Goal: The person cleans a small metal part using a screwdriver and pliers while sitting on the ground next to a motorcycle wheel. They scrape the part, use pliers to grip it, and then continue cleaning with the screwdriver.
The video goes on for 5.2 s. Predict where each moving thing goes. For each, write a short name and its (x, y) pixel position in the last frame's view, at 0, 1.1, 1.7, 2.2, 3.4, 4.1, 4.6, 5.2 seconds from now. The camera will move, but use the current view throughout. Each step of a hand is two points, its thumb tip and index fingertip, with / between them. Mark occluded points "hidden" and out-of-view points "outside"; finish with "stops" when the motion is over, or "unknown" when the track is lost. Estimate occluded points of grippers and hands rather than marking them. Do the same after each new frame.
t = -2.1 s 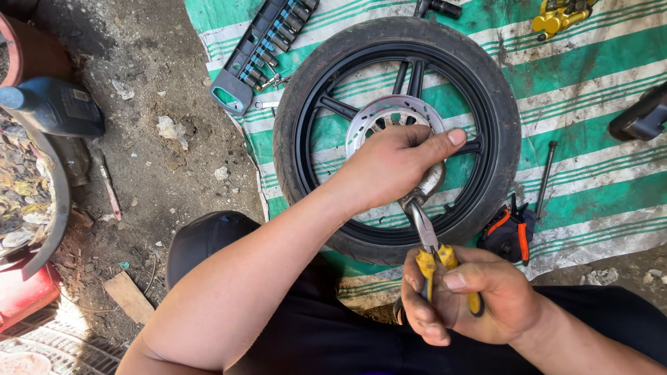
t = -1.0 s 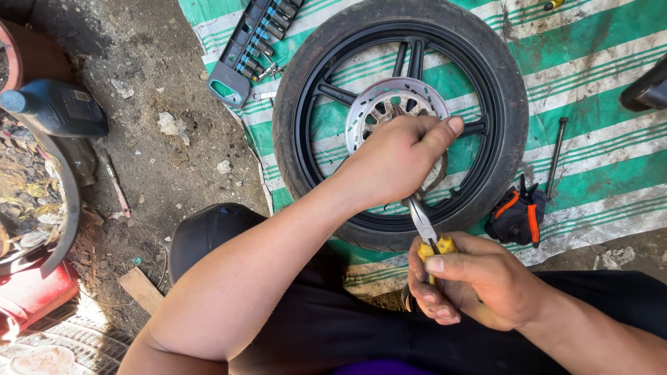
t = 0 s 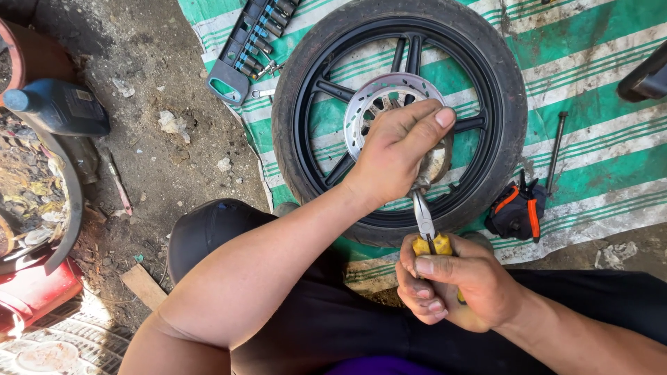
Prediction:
round grey metal gear housing: (434, 162) (441, 168) (437, 159) (425, 140) (413, 117) (409, 90) (385, 94) (381, 100)
yellow-handled needle-nose pliers: (430, 242) (435, 245) (441, 241) (449, 244) (428, 236) (457, 144) (396, 148) (395, 153)
left hand: (443, 114)/(438, 146) (459, 119)/(447, 161) (454, 103)/(448, 145) (435, 76)/(439, 126) (422, 52)/(433, 103) (400, 30)/(420, 68) (377, 30)/(401, 62) (378, 39)/(396, 70)
right hand: (421, 265)/(418, 270) (421, 265)/(421, 270) (440, 256)/(414, 267) (476, 280)/(409, 258) (489, 245)/(472, 225) (461, 165)/(471, 128) (398, 173)/(409, 134) (416, 140)/(423, 132)

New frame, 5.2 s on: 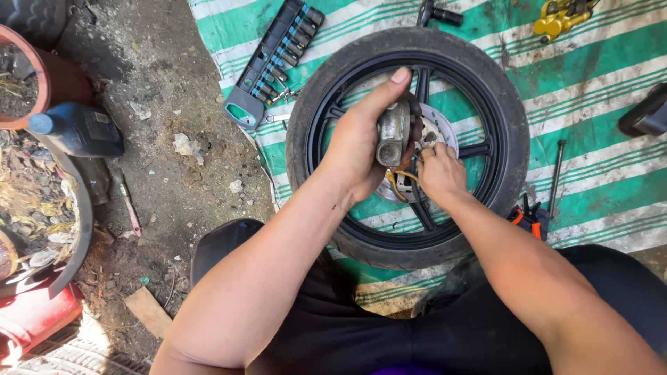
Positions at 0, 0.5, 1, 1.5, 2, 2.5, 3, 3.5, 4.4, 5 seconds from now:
round grey metal gear housing: (395, 130) (400, 122) (418, 138) (427, 139) (423, 142) (429, 147) (427, 147) (424, 141) (434, 151) (437, 153)
small orange-handled screwdriver with bent tip: hidden (470, 204) (455, 203) (454, 198) (453, 200) (452, 203) (445, 209) (440, 202) (461, 207) (470, 207)
left hand: (396, 75)/(410, 103) (387, 64)/(408, 87) (412, 78)/(430, 114) (412, 88)/(436, 117) (408, 89)/(430, 116) (425, 96)/(444, 121) (422, 96)/(440, 122) (411, 90)/(432, 114) (422, 98)/(450, 120) (428, 102)/(453, 122)
right hand: (420, 163)/(426, 156) (485, 235)/(468, 185) (481, 233)/(464, 193) (485, 226)/(466, 187) (483, 227)/(466, 190) (480, 231)/(463, 194) (474, 235)/(453, 198) (478, 232)/(451, 193) (494, 231)/(476, 201) (505, 232)/(478, 202)

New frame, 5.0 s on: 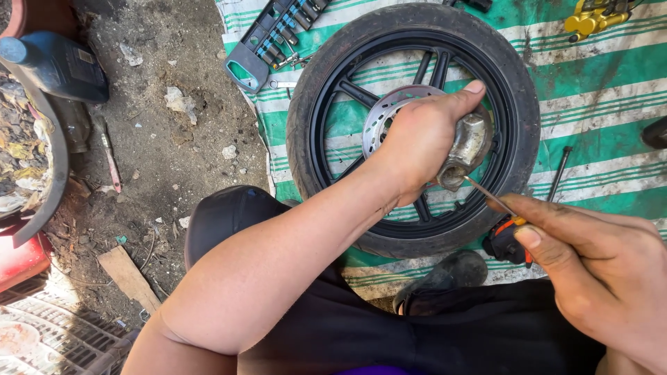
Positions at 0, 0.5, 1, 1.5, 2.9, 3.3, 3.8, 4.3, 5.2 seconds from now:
round grey metal gear housing: (468, 146) (467, 143) (462, 135) (463, 138) (448, 125) (442, 123) (438, 118) (436, 114) (442, 121)
small orange-handled screwdriver with bent tip: (505, 209) (504, 207) (496, 203) (500, 207) (483, 182) (479, 183) (474, 189) (467, 184) (475, 185)
left hand: (470, 89)/(488, 115) (472, 84)/(489, 107) (456, 73)/(482, 94) (458, 80)/(480, 91) (424, 78)/(450, 99) (418, 75)/(443, 89) (412, 67)/(443, 84) (411, 63)/(439, 81) (425, 77)/(448, 93)
right hand: (532, 237)/(505, 203) (527, 232)/(499, 203) (512, 234)/(502, 198) (515, 232)/(503, 202) (504, 209)/(494, 170) (489, 211)/(484, 171) (476, 214)/(478, 176) (462, 206)/(447, 172) (469, 205)/(454, 184)

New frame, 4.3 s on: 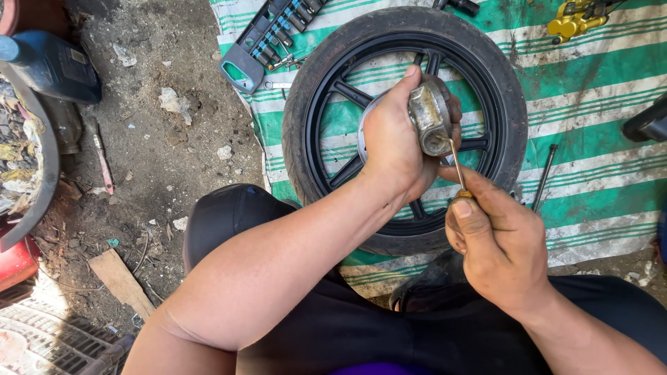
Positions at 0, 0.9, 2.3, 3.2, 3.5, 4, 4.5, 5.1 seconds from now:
round grey metal gear housing: (431, 118) (437, 125) (440, 136) (442, 135) (444, 135) (440, 130) (438, 143) (455, 140)
small orange-handled screwdriver with bent tip: (462, 185) (469, 186) (477, 199) (469, 198) (470, 196) (478, 202) (463, 204) (539, 148)
left hand: (408, 68)/(435, 86) (421, 82)/(443, 98) (424, 87)/(445, 96) (435, 84)/(455, 108) (440, 80)/(459, 99) (422, 80)/(442, 78) (434, 87)/(453, 111) (445, 99)/(469, 126)
right hand: (458, 206)/(443, 173) (463, 205)/(449, 186) (478, 217)/(462, 207) (471, 217)/(459, 229) (474, 215)/(459, 228) (473, 217)/(468, 218) (466, 219)/(460, 244) (488, 182)/(503, 145)

